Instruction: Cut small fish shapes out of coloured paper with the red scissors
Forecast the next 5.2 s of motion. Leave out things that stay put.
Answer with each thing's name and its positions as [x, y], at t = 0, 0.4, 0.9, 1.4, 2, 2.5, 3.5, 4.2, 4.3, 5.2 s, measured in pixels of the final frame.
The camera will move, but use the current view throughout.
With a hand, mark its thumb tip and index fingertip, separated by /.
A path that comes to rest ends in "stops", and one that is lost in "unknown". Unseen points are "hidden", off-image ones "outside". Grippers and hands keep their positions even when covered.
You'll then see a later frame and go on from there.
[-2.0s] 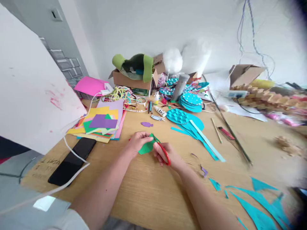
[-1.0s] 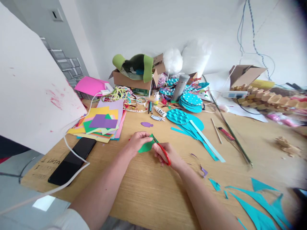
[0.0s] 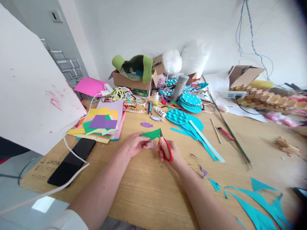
red-handled scissors: [166, 145] [165, 145] [164, 145] [164, 146] [161, 148] stops
small piece of green paper: [152, 135] [154, 139] [150, 134] [150, 134] [146, 133] [145, 131] [147, 130] stops
right hand: [159, 136]/[159, 151] [158, 136]/[157, 151] [158, 137]/[157, 152] [155, 138]/[157, 152] [153, 140]/[155, 153] [149, 143]/[154, 155] [152, 140]/[152, 155] stops

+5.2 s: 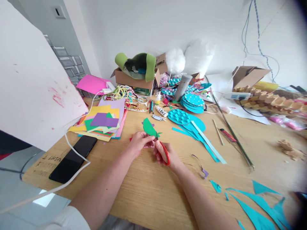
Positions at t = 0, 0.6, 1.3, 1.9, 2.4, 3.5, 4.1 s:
right hand: [155, 139]/[155, 154] [154, 141]/[155, 156] [151, 146]/[155, 158] stops

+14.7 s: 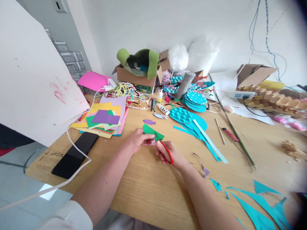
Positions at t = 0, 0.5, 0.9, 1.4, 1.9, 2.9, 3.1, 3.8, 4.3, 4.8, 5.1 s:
left hand: [157, 137]/[154, 137] [157, 136]/[155, 137] [156, 135]/[154, 136] [157, 135]/[153, 136] [149, 122]/[153, 131] [157, 136]/[154, 137] stops

